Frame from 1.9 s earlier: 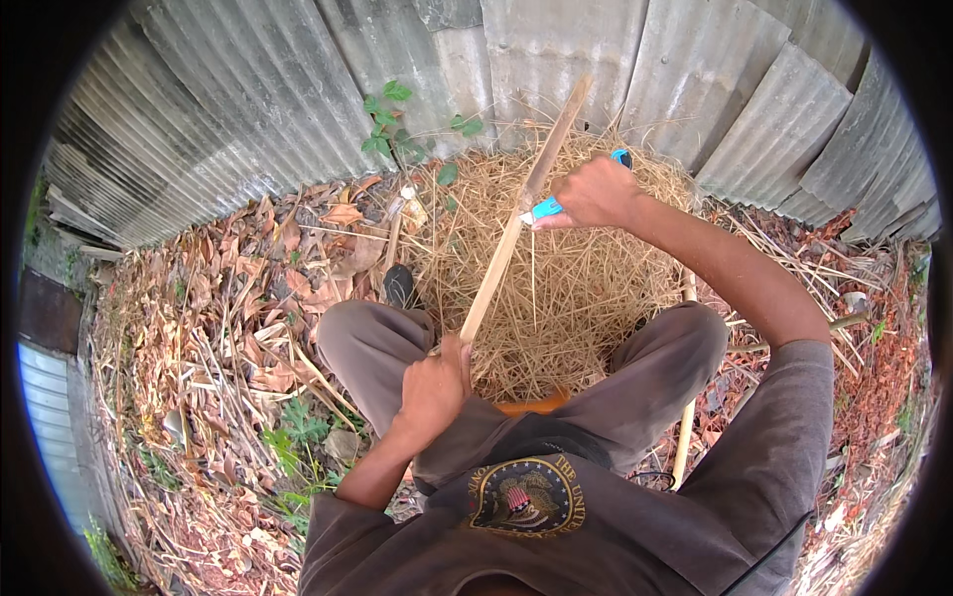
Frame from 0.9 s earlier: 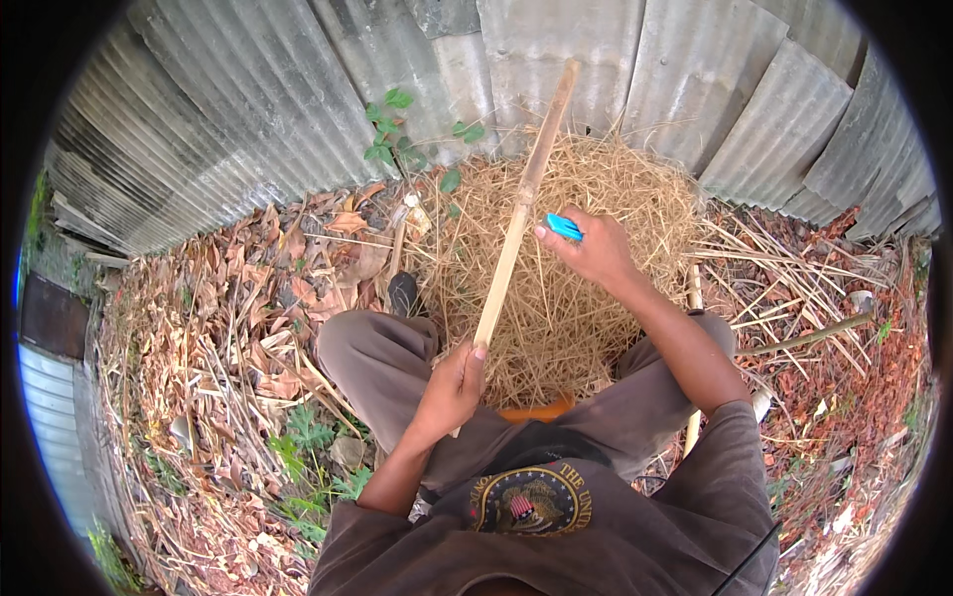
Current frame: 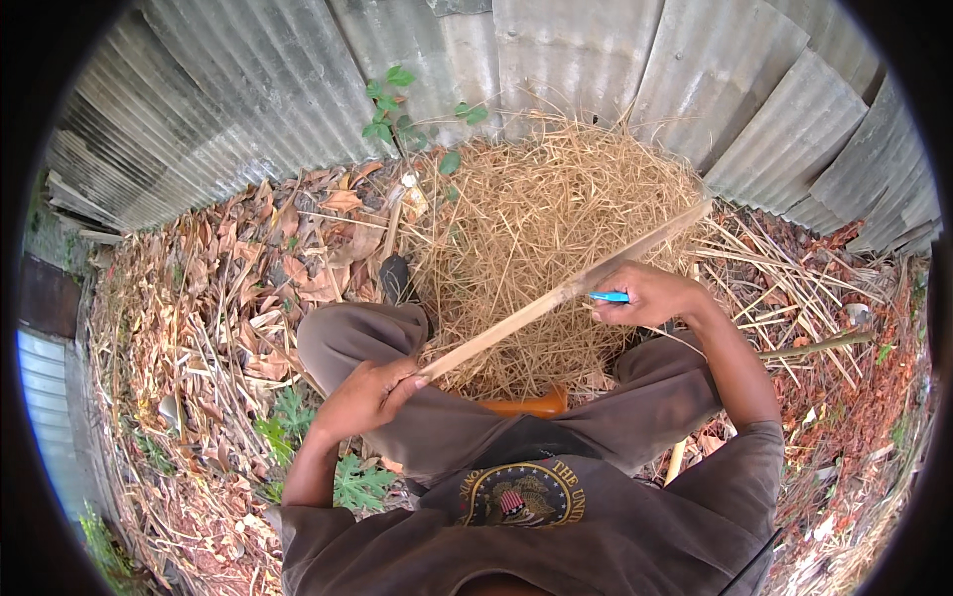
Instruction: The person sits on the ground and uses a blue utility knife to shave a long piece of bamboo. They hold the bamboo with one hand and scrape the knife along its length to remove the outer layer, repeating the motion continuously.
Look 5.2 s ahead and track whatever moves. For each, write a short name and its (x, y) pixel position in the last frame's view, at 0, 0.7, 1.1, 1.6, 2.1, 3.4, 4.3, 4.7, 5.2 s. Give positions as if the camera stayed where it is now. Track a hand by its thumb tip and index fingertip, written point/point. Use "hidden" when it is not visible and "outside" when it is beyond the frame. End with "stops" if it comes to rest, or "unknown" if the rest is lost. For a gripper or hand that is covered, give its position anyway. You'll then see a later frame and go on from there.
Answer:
long bamboo strip: (536, 308) (464, 203) (494, 192) (490, 202) (490, 201) (477, 186) (507, 206) (514, 217) (528, 246)
blue utility knife: (614, 297) (591, 242) (590, 238) (565, 256) (549, 258) (553, 225) (535, 275) (543, 250) (579, 200)
left hand: (410, 368)/(402, 378) (453, 298)/(464, 313) (490, 293)/(498, 305) (490, 292)/(499, 307) (488, 292)/(498, 308) (483, 291)/(484, 299) (484, 296)/(496, 315) (490, 306)/(500, 324) (495, 356)/(501, 369)
right hand: (604, 310)/(624, 307) (579, 243)/(564, 233) (581, 249)/(561, 217) (568, 270)/(538, 235) (550, 271)/(527, 246) (565, 253)/(538, 225) (515, 293)/(552, 279) (524, 262)/(564, 249) (556, 214)/(594, 205)

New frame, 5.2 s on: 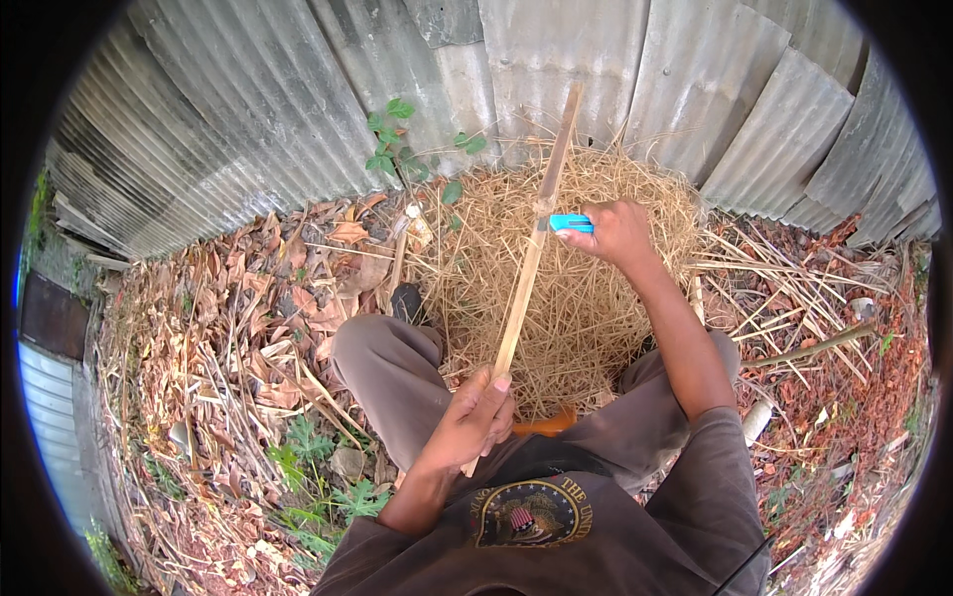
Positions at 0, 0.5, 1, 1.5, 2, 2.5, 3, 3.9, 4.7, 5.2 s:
long bamboo strip: (529, 271) (503, 269) (512, 285) (527, 281) (542, 286) (445, 267) (482, 247) (509, 247) (517, 274) (486, 335)
blue utility knife: (576, 223) (553, 241) (540, 233) (575, 225) (593, 229) (738, 198) (572, 273) (526, 310) (550, 241) (600, 200)
left hand: (501, 377)/(508, 390) (475, 374)/(468, 379) (481, 363)/(491, 378) (496, 375)/(501, 392) (500, 379)/(508, 393) (450, 378)/(459, 393) (475, 357)/(481, 333) (497, 366)/(488, 338) (498, 394)/(490, 360) (429, 422)/(438, 388)
right hand: (555, 239)/(592, 228) (540, 255)/(577, 241) (542, 236)/(557, 238) (553, 224)/(556, 226) (580, 200)/(580, 226) (742, 163)/(735, 180) (550, 278)/(578, 281) (502, 338)/(546, 310) (521, 263)/(565, 257) (572, 210)/(614, 218)

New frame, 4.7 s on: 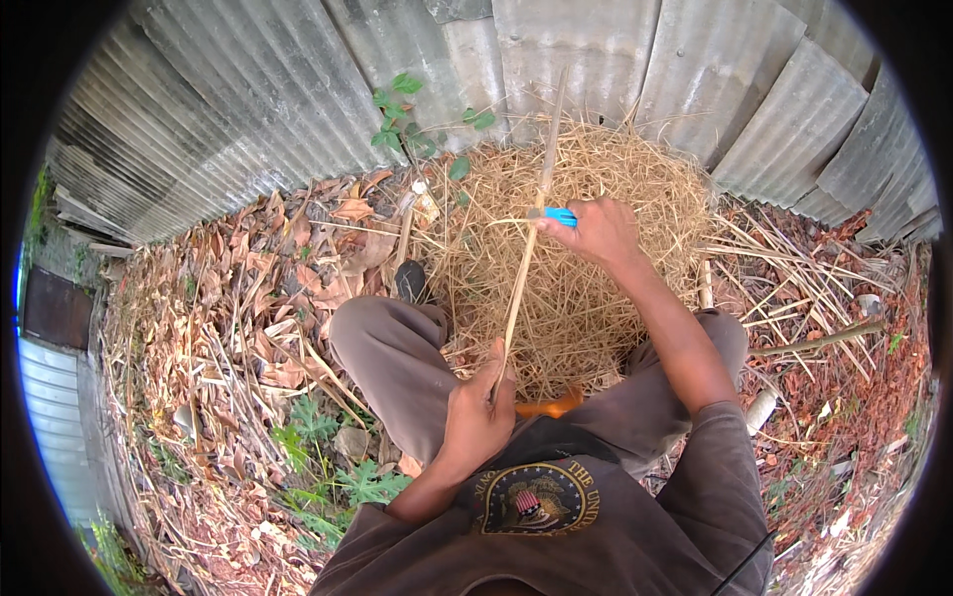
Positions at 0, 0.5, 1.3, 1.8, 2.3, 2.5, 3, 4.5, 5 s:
long bamboo strip: (529, 250) (494, 312) (522, 260) (497, 271) (518, 235) (522, 240) (528, 270) (518, 273) (546, 168)
blue utility knife: (563, 218) (614, 178) (561, 217) (562, 239) (532, 293) (539, 259) (564, 221) (636, 192) (585, 218)
left hand: (507, 374)/(499, 339) (434, 402)/(444, 367) (499, 373)/(495, 345) (470, 376)/(471, 355) (505, 348)/(506, 317) (510, 349)/(511, 322) (511, 376)/(513, 350) (486, 384)/(486, 355) (527, 330)/(509, 296)
right hand: (533, 240)/(577, 235) (585, 186)/(627, 196) (541, 226)/(584, 224) (541, 243)/(576, 249) (507, 316)/(556, 292) (513, 284)/(558, 266) (536, 239)/(579, 231) (610, 181)/(636, 211) (552, 229)/(559, 232)

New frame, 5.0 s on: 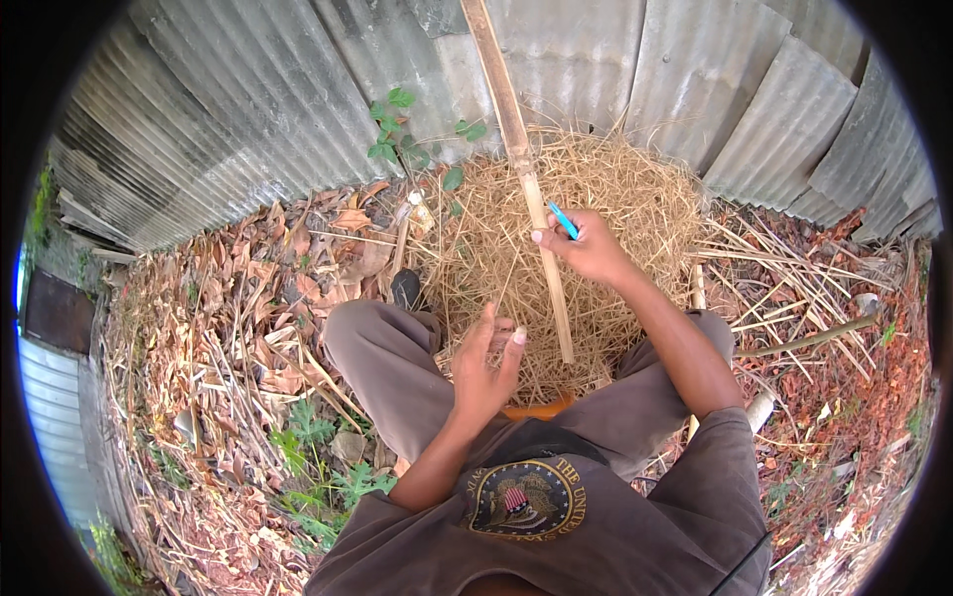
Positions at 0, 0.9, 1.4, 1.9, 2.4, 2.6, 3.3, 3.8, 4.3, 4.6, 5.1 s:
long bamboo strip: (527, 176) (480, 290) (494, 273) (491, 287) (496, 290) (492, 297) (475, 332) (478, 312) (476, 319) (495, 374) (495, 317)
blue utility knife: (566, 223) (545, 254) (527, 282) (522, 285) (529, 279) (528, 279) (537, 236) (506, 315) (509, 295) (579, 194) (579, 210)
left hand: (511, 332)/(494, 300) (481, 308)/(497, 322) (495, 322)/(487, 297) (493, 333)/(481, 309) (498, 335)/(489, 315) (496, 336)/(489, 320) (474, 376)/(477, 372) (479, 359)/(476, 338) (479, 360)/(479, 355) (490, 404)/(500, 401) (477, 344)/(512, 348)
right hand: (534, 234)/(541, 237) (520, 268)/(548, 257) (503, 293)/(544, 291) (501, 306)/(549, 284) (510, 306)/(554, 270) (512, 305)/(552, 269) (517, 242)/(558, 252) (488, 339)/(534, 309) (495, 329)/(529, 284) (557, 202)/(599, 211) (558, 176)/(567, 218)

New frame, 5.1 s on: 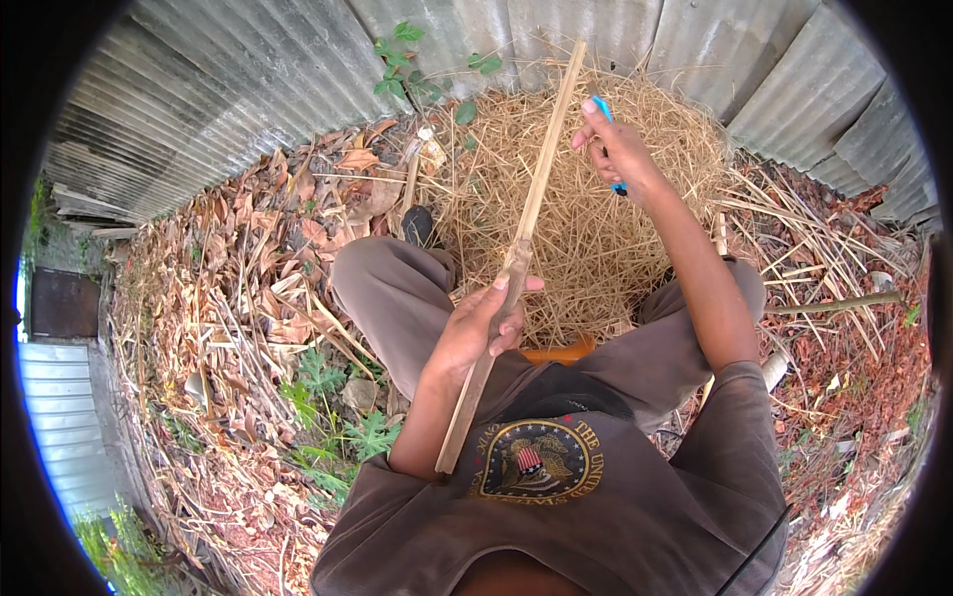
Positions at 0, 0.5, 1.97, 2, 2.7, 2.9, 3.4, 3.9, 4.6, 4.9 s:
long bamboo strip: (520, 250) (601, 159) (514, 203) (520, 207) (561, 203) (573, 181) (506, 161) (508, 172) (523, 203) (539, 195)
blue utility knife: (609, 142) (651, 86) (552, 167) (561, 154) (607, 128) (610, 124) (550, 191) (541, 191) (562, 153) (693, 95)
left hand: (500, 280)/(537, 286) (505, 320)/(546, 342) (495, 318)/(491, 314) (497, 322)/(491, 320) (511, 356)/(513, 356) (528, 342)/(539, 340) (522, 268)/(519, 282) (521, 287)/(518, 294) (521, 342)/(512, 342) (508, 386)/(501, 377)
right hand: (587, 104)/(595, 149) (635, 55)/(639, 79) (528, 189)/(577, 176) (533, 180)/(581, 169) (574, 107)/(586, 143) (575, 108)/(587, 132) (522, 214)/(568, 202) (511, 222)/(563, 207) (540, 154)/(581, 146) (666, 67)/(687, 111)

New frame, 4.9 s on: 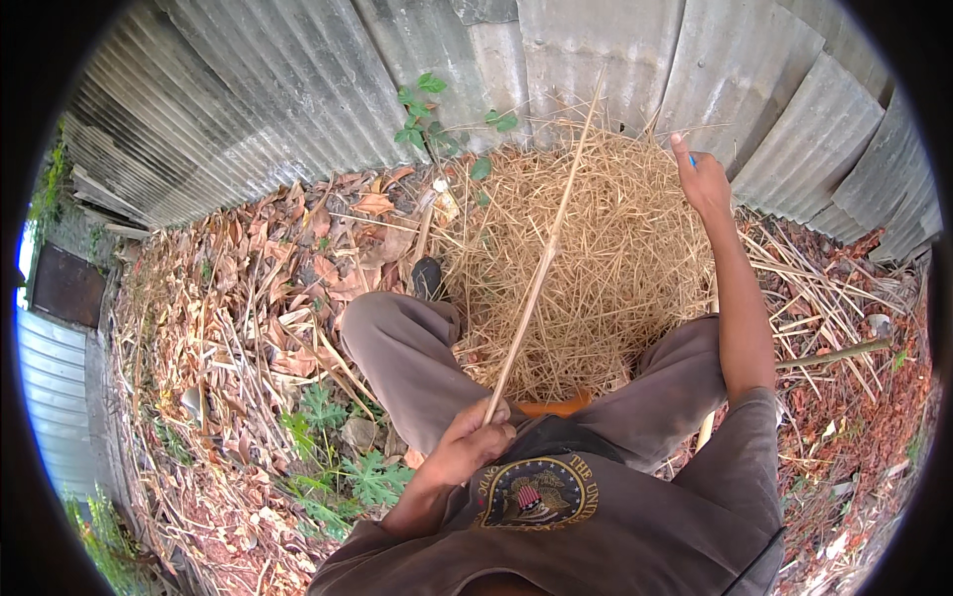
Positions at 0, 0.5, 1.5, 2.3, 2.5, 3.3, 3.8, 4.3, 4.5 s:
long bamboo strip: (545, 262) (521, 228) (527, 255) (511, 232) (511, 225) (531, 283) (520, 243) (529, 263) (520, 267)
blue utility knife: (694, 161) (545, 296) (563, 209) (548, 258) (531, 296) (539, 295) (543, 294) (566, 222) (558, 225)
left hand: (507, 436)/(500, 428) (522, 352)/(515, 351) (520, 381)/(517, 377) (505, 364)/(498, 357) (511, 356)/(505, 353) (522, 425)/(513, 419) (526, 357)/(524, 365) (526, 390)/(519, 392) (512, 393)/(505, 395)
right hand: (670, 134)/(688, 175) (519, 323)/(569, 298) (529, 249)/(574, 228) (519, 278)/(565, 268) (506, 322)/(555, 298) (657, 118)/(670, 163) (518, 326)/(566, 292) (536, 246)/(581, 229) (533, 243)/(575, 225)

